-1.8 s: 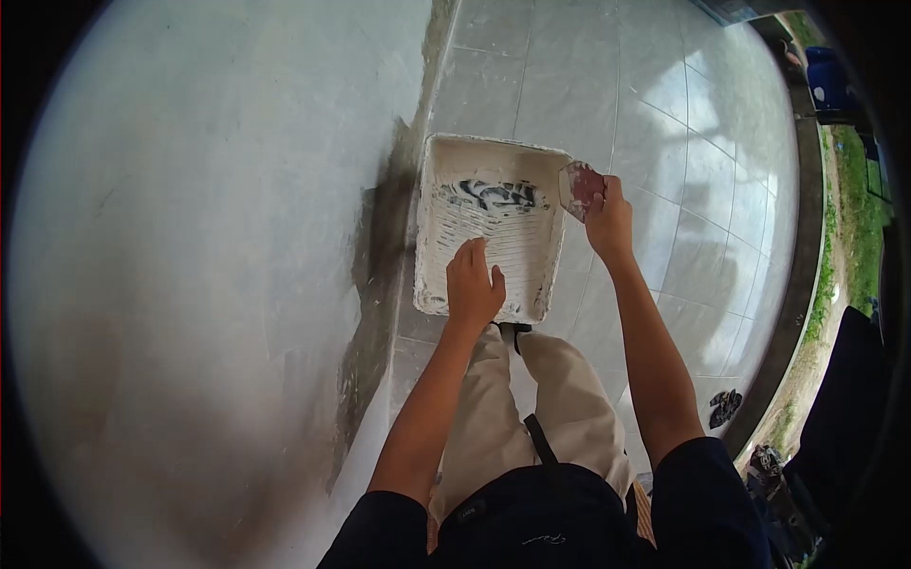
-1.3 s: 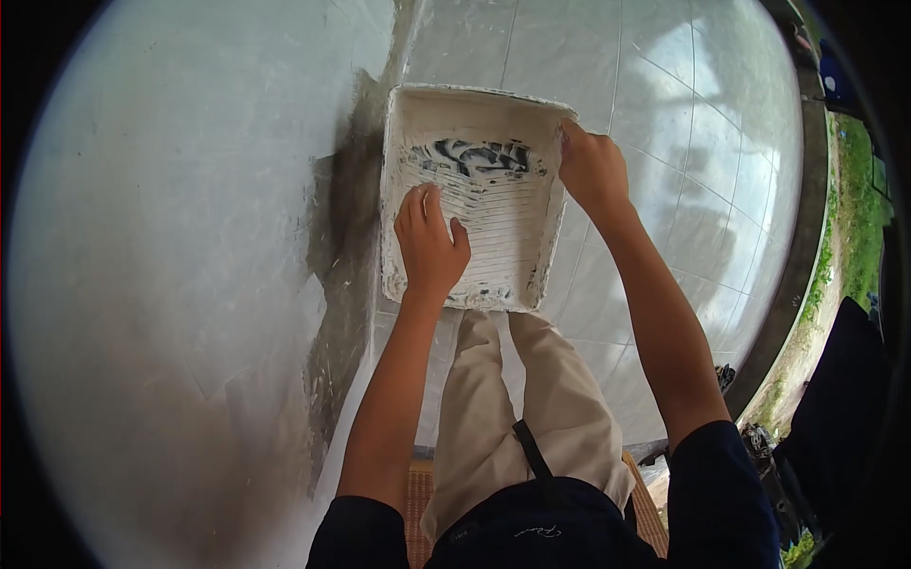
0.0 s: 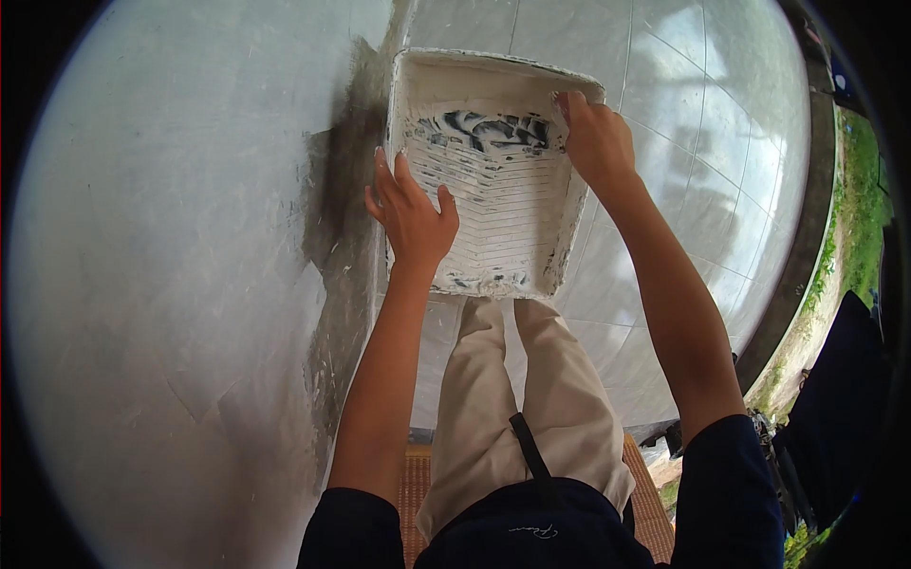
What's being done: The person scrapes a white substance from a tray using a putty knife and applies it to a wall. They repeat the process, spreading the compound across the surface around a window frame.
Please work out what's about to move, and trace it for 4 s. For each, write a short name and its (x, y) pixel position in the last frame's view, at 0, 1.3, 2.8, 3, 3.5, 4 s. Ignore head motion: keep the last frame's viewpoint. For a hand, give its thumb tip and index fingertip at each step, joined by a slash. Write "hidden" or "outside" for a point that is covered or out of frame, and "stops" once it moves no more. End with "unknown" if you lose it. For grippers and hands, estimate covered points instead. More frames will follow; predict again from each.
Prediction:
red plastic putty scraper: (558, 101) (478, 89) (475, 184) (500, 189) (483, 245) (303, 489)
left hand: (440, 188)/(398, 153) (431, 202)/(387, 170) (442, 241)/(402, 218) (450, 260)/(407, 238) (411, 346)/(362, 336) (309, 542)/(267, 559)
right hand: (575, 118)/(574, 103) (506, 102)/(489, 88) (507, 186)/(481, 179) (512, 178)/(497, 166) (502, 217)/(483, 209) (312, 490)/(273, 470)

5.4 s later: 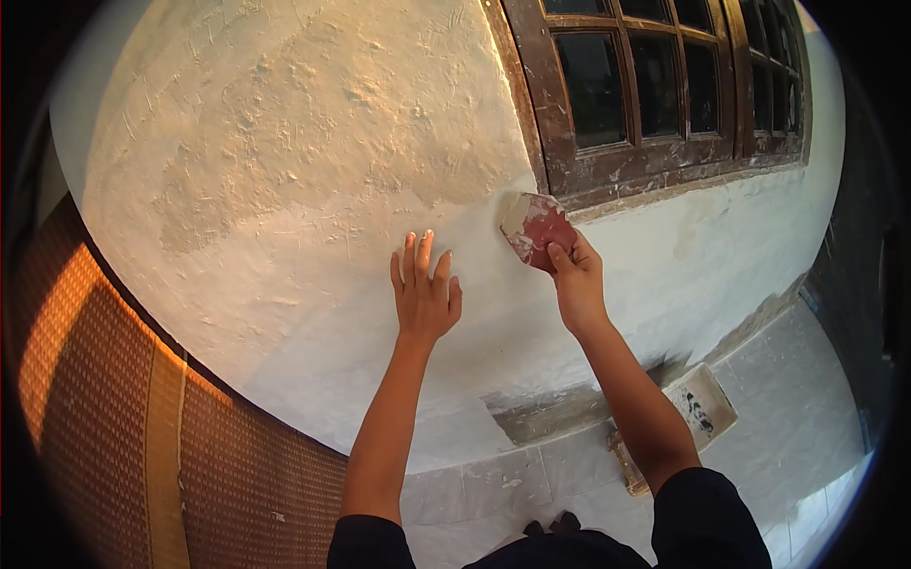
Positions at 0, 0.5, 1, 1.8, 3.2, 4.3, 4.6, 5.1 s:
red plastic putty scraper: (537, 230) (522, 215) (503, 211) (526, 185) (503, 187) (530, 191) (512, 194) (573, 185)
left hand: (454, 277)/(448, 252) (455, 225)/(456, 201) stops
right hand: (551, 244)/(545, 222) (546, 245)/(536, 212) (496, 247)/(491, 217) (546, 187)/(557, 130) (530, 190)/(541, 146) (549, 194)/(561, 157) (536, 196)/(548, 153) (587, 192)/(614, 164)

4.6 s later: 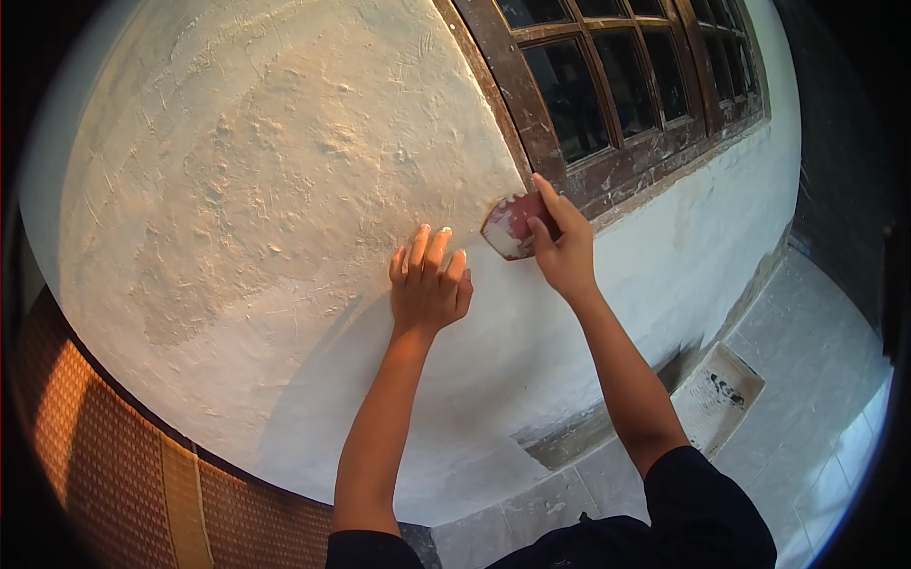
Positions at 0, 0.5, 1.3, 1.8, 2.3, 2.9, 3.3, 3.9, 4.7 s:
red plastic putty scraper: (515, 226) (572, 204) (582, 212) (509, 228) (560, 204) (520, 221) (538, 207) (508, 211) (555, 193)
right hand: (539, 223)/(544, 176) (588, 208)/(609, 173) (588, 215)/(610, 180) (533, 227)/(540, 179) (575, 205)/(589, 169) (544, 220)/(543, 181) (558, 204)/(561, 166) (531, 209)/(521, 166) (573, 193)/(585, 158)

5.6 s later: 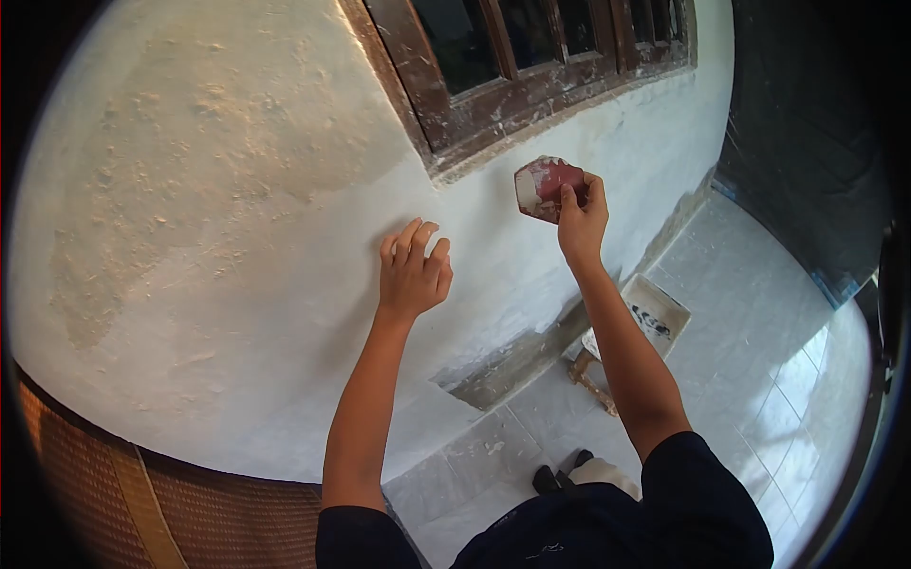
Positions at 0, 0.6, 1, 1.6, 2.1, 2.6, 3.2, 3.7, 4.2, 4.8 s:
red plastic putty scraper: (548, 189) (656, 263) (687, 277) (681, 293) (670, 298) (650, 297) (650, 306) (653, 306) (652, 319) (657, 301)
left hand: (442, 256)/(444, 240) (606, 302)/(611, 286) (641, 309)/(646, 289) (641, 316)/(645, 296) (628, 313)/(631, 294) (617, 322)/(613, 300) (617, 325)/(611, 303) (615, 326)/(610, 304) (612, 327)/(606, 307) (619, 318)/(616, 296)
right hand: (567, 186)/(571, 177) (670, 262)/(669, 253) (697, 276)/(697, 267) (687, 295)/(688, 288) (675, 302)/(674, 293) (657, 308)/(652, 296) (647, 315)/(644, 303) (659, 306)/(657, 298) (660, 315)/(659, 312) (665, 296)/(659, 292)

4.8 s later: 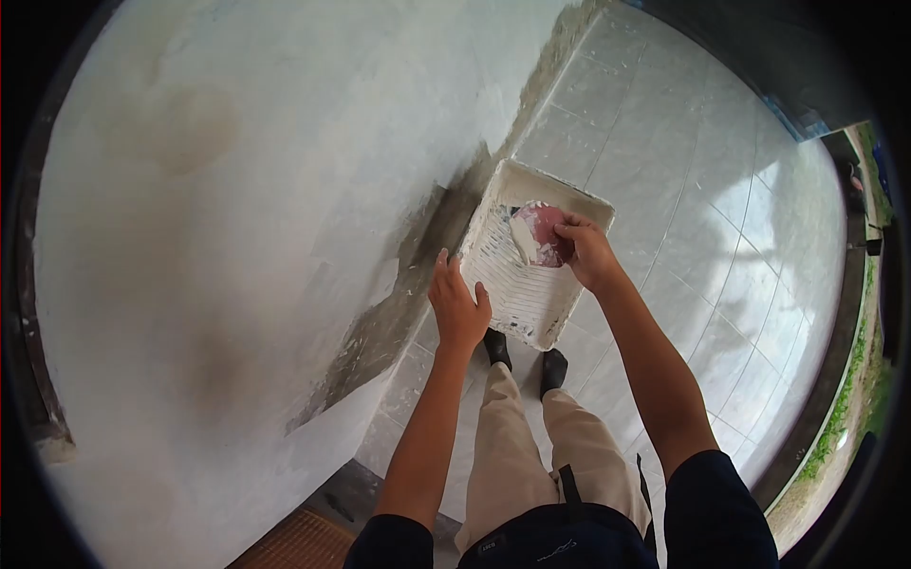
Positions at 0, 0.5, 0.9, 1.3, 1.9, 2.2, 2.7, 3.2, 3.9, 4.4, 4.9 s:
red plastic putty scraper: (541, 235) (532, 199) (326, 264) (159, 440) (85, 507) hidden hidden hidden hidden hidden hidden
left hand: (476, 286)/(455, 255) (409, 312)/(370, 279) (248, 419)/(188, 408) (185, 510)/(140, 508) (140, 549)/(115, 552) unknown
right hand: (555, 224)/(544, 214) (556, 189)/(542, 174) (367, 246)/(351, 223) (174, 453)/(146, 414) unknown

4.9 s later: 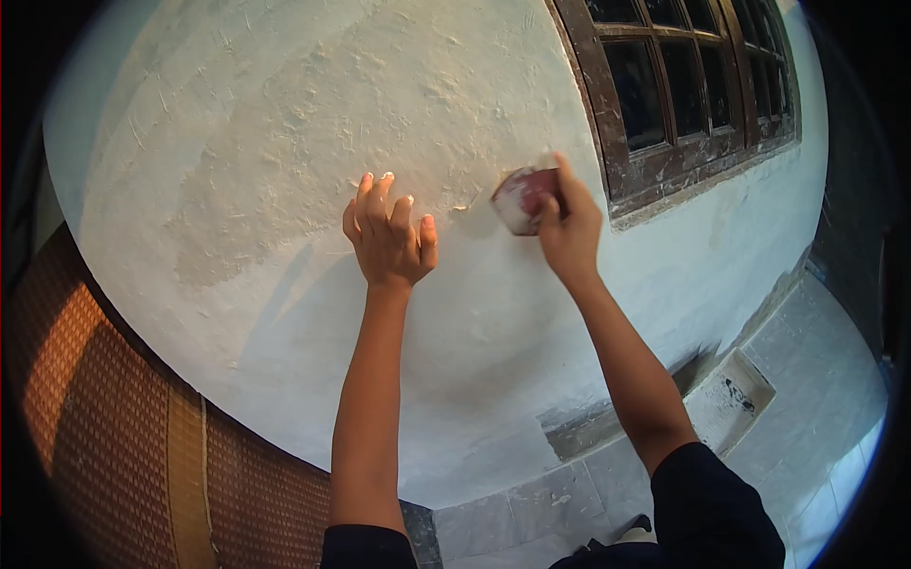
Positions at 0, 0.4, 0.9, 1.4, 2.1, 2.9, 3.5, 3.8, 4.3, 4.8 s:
red plastic putty scraper: (525, 201) (509, 205) (466, 123) (469, 181) (538, 127) (510, 210) (495, 233) (505, 227) (577, 208) (513, 230)
right hand: (548, 199)/(558, 151) (531, 204)/(527, 149) (479, 119)/(461, 73) (487, 174)/(455, 134) (557, 128)/(554, 76) (539, 205)/(534, 157) (529, 231)/(535, 183) (528, 227)/(536, 181) (592, 211)/(614, 174) (538, 231)/(542, 188)

